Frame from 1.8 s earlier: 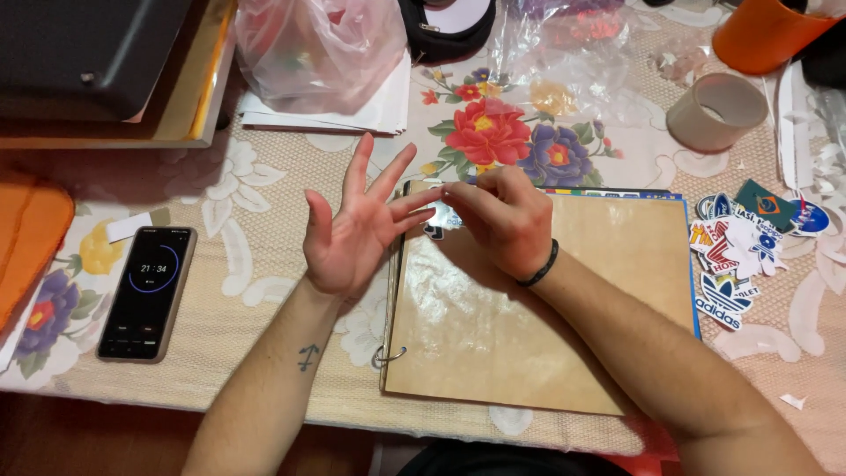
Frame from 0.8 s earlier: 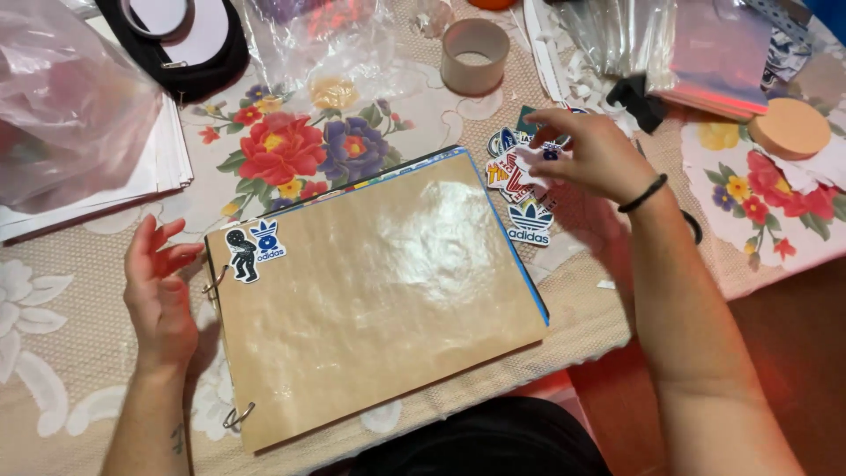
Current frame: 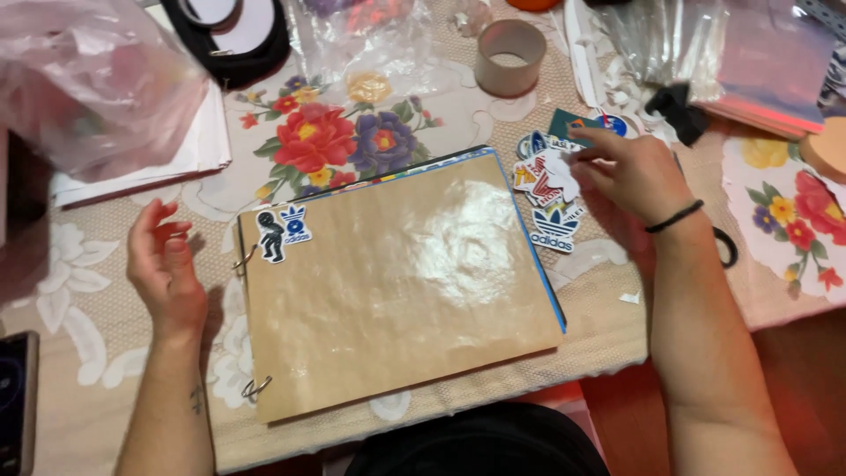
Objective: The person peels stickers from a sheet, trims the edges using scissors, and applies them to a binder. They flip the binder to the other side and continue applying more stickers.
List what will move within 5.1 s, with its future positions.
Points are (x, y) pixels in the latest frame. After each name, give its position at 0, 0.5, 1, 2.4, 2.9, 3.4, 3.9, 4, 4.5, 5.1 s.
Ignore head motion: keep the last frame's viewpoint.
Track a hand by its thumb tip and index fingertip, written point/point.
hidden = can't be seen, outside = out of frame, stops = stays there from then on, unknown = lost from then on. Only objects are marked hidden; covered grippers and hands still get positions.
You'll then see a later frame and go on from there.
blue and white adidas sticker with a face: (576, 159) (366, 228) (293, 405) (331, 422) (318, 205) (329, 215) stops
left hand: (174, 239)/(157, 203) (301, 213)/(319, 172) (257, 392)/(306, 360) (293, 455)/(322, 435) (275, 226)/(261, 203) (315, 250)/(294, 201) (316, 252)/(298, 208) (317, 253)/(299, 210) (316, 257)/(305, 243) (289, 233)/(283, 228)
right hand: (580, 167)/(573, 131) (410, 229)/(406, 144) (404, 385)/(375, 313) (377, 404)/(363, 406) (323, 205)/(318, 175) (333, 218)/(336, 179) (332, 219)/(334, 180) (334, 220)/(338, 183) (334, 218)/(338, 194) (336, 220)/(340, 207)

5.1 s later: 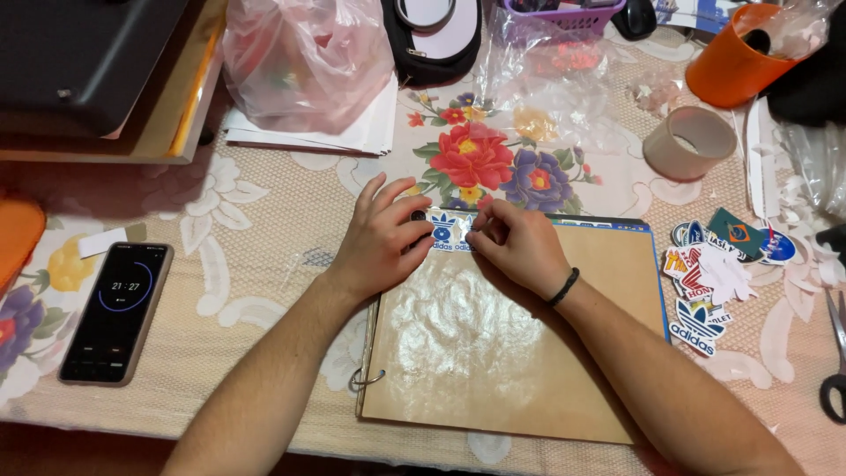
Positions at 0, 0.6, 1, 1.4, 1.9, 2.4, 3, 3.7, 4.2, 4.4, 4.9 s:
blue and white adidas sticker with a face: (467, 231) (469, 232) (469, 232) (469, 232) (475, 227) (472, 232) (461, 234) (463, 221) (462, 215) (458, 221) (556, 348)
left hand: (433, 237)/(431, 231) (418, 222)/(423, 222) (416, 225)/(424, 229) (416, 225)/(424, 234) (442, 250)/(459, 217) (454, 276)/(458, 235) (420, 241)/(439, 197) (420, 240)/(434, 181) (420, 242)/(431, 178) (420, 242)/(430, 178) (422, 213)/(418, 195)
right hand: (474, 239)/(480, 228) (490, 228)/(476, 224) (481, 238)/(469, 245) (485, 233)/(469, 236) (501, 214)/(486, 200) (477, 230)/(476, 236) (446, 250)/(449, 215) (448, 233)/(442, 199) (445, 234)/(444, 198) (449, 218)/(450, 196) (578, 363)/(577, 397)

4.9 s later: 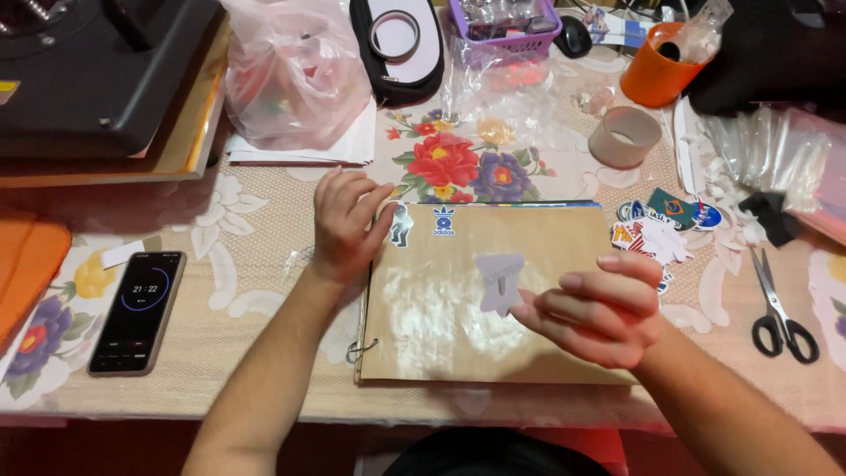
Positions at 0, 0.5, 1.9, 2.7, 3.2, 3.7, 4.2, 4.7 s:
blue and white adidas sticker with a face: (501, 283) (601, 337) (594, 285) (596, 271) (597, 270) (598, 272) (615, 273) (616, 280)
black-handled scissors: (775, 308) (775, 308) (806, 311) (599, 335) (595, 332) (594, 334) (601, 335) (608, 339)
left hand: (396, 202)/(391, 186) (574, 337)/(577, 329) (585, 304)/(582, 288) (590, 289)/(573, 296) (591, 289)/(574, 296) (591, 290)/(574, 297) (598, 300)/(598, 302) (599, 300)/(590, 309)
right hand: (520, 295)/(518, 316) (595, 372)/(645, 353) (775, 345)/(806, 309) (546, 358)/(568, 357) (540, 353)/(566, 353) (539, 350)/(569, 357) (548, 343)/(572, 356) (557, 355)/(574, 357)

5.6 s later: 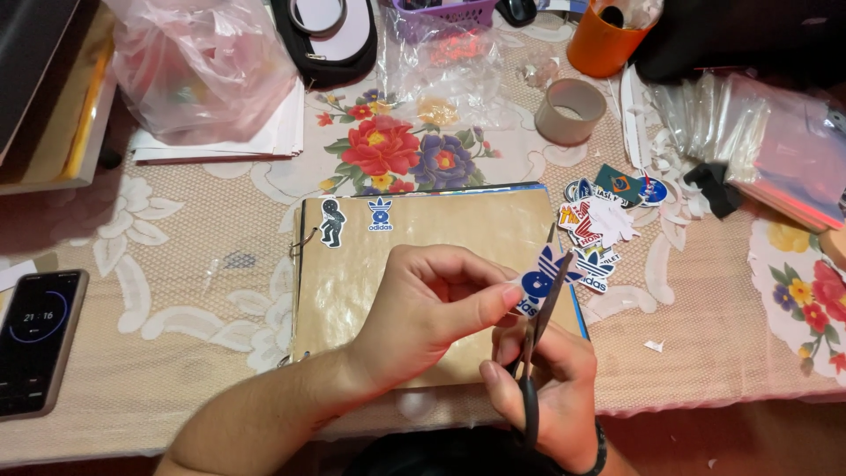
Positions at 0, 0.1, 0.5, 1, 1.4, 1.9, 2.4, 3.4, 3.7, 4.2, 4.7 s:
blue and white adidas sticker with a face: (542, 282) (541, 282) (539, 286) (538, 285) (540, 286) (538, 285) (539, 285) (535, 302) (532, 302) (528, 302) (525, 305)
right hand: (483, 361)/(511, 370) (483, 362)/(510, 369) (486, 369)/(509, 368) (487, 363)/(508, 364) (487, 359)/(507, 361) (490, 356)/(507, 361) (495, 350)/(512, 360) (498, 352)/(512, 352) (496, 353)/(512, 358) (492, 357)/(514, 364) (487, 366)/(509, 375)

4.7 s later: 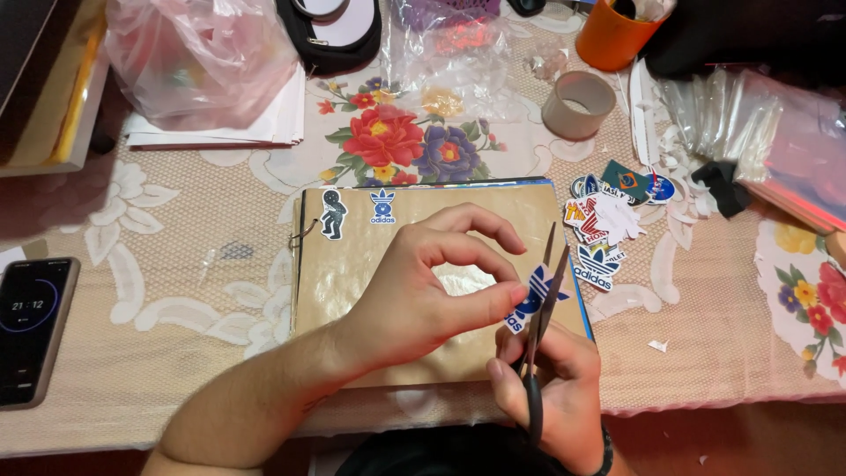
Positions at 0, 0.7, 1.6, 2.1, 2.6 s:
blue and white adidas sticker with a face: (533, 299) (521, 310) (542, 315) stops
left hand: (524, 287)/(515, 294) (523, 292)/(516, 298) (527, 308)/(517, 314) stops
right hand: (490, 361)/(512, 370) (485, 361)/(505, 366) (496, 351)/(514, 361) stops

